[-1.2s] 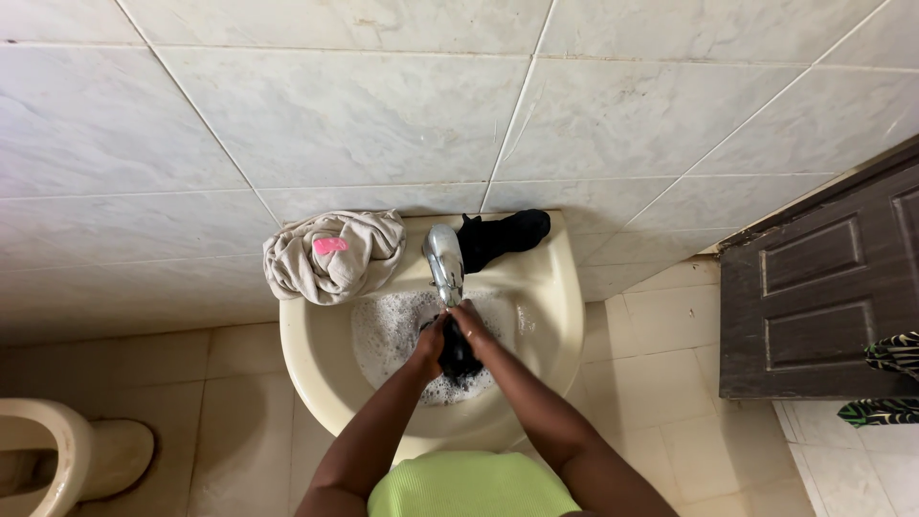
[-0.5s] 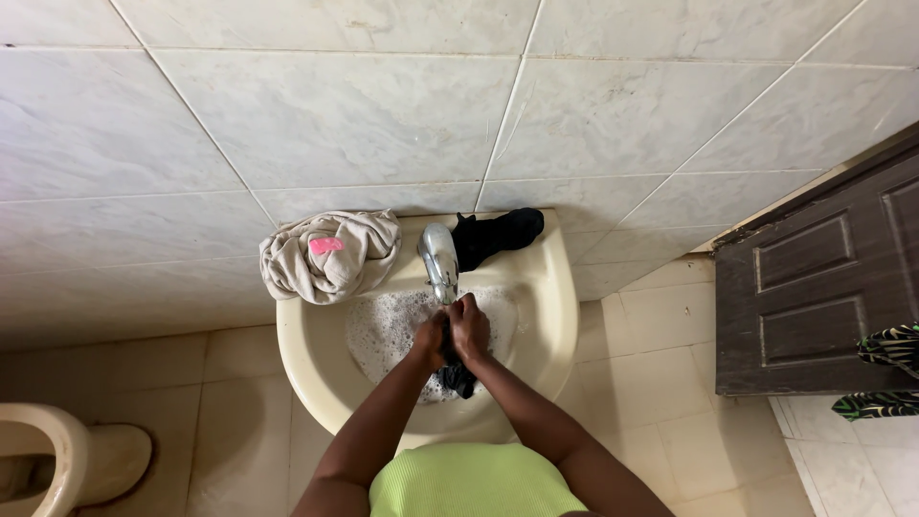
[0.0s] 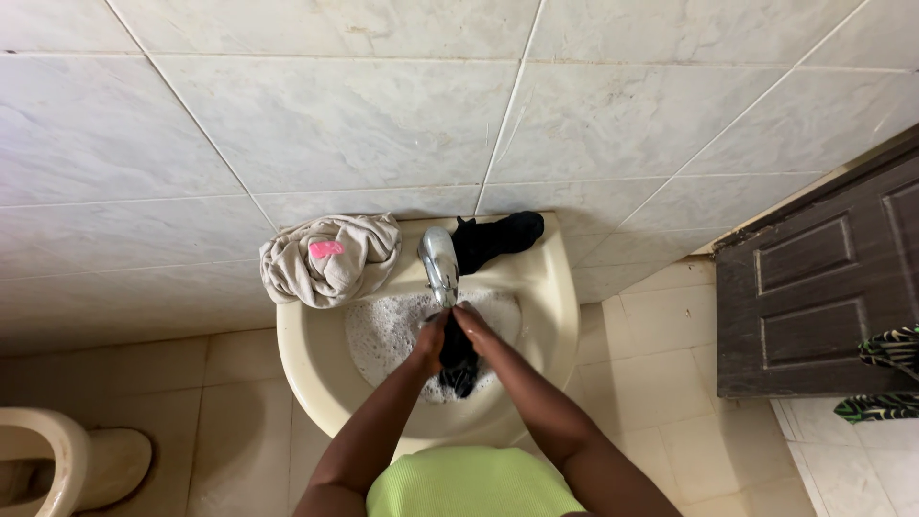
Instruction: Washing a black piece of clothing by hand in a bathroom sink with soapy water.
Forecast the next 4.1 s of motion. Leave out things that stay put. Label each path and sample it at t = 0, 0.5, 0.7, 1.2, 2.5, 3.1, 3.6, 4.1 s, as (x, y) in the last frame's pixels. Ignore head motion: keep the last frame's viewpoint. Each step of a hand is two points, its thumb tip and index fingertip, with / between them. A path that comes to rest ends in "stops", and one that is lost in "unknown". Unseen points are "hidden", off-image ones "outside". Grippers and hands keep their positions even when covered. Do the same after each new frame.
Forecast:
wet black garment: (457, 359) (461, 348) (447, 350) (457, 346) (456, 356) (447, 352) (454, 342) (432, 371)
left hand: (445, 307)/(459, 312) (428, 305)/(451, 310) (432, 305)/(451, 307) (438, 304)/(458, 314) (438, 300)/(467, 314) (432, 297)/(444, 303) (438, 299)/(458, 312) (430, 295)/(448, 304)
right hand: (453, 304)/(452, 311) (411, 335)/(418, 335) (438, 304)/(442, 318) (448, 304)/(443, 308) (447, 306)/(449, 297) (432, 309)/(435, 316) (452, 296)/(445, 299) (415, 325)/(420, 334)

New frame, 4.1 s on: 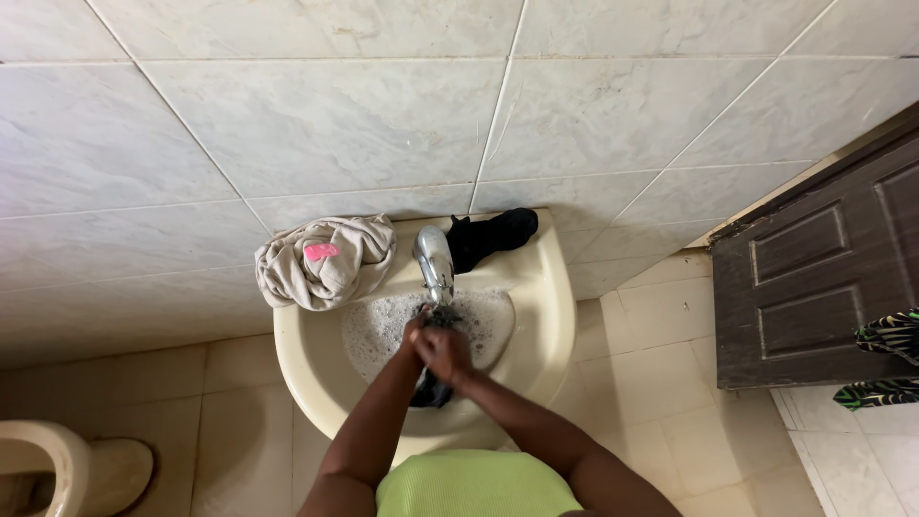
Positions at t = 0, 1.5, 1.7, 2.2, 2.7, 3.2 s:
wet black garment: (435, 378) (464, 348) (446, 357) (449, 349) (454, 368) (459, 354)
left hand: (431, 301)/(449, 310) (433, 304)/(449, 309) (434, 308)/(448, 311) (436, 323)/(424, 304) (439, 358)/(428, 349) (436, 310)/(442, 322)
right hand: (417, 333)/(422, 342) (415, 329)/(422, 338) (427, 314)/(433, 323) (448, 325)/(441, 308) (445, 338)/(440, 319) (423, 328)/(428, 332)

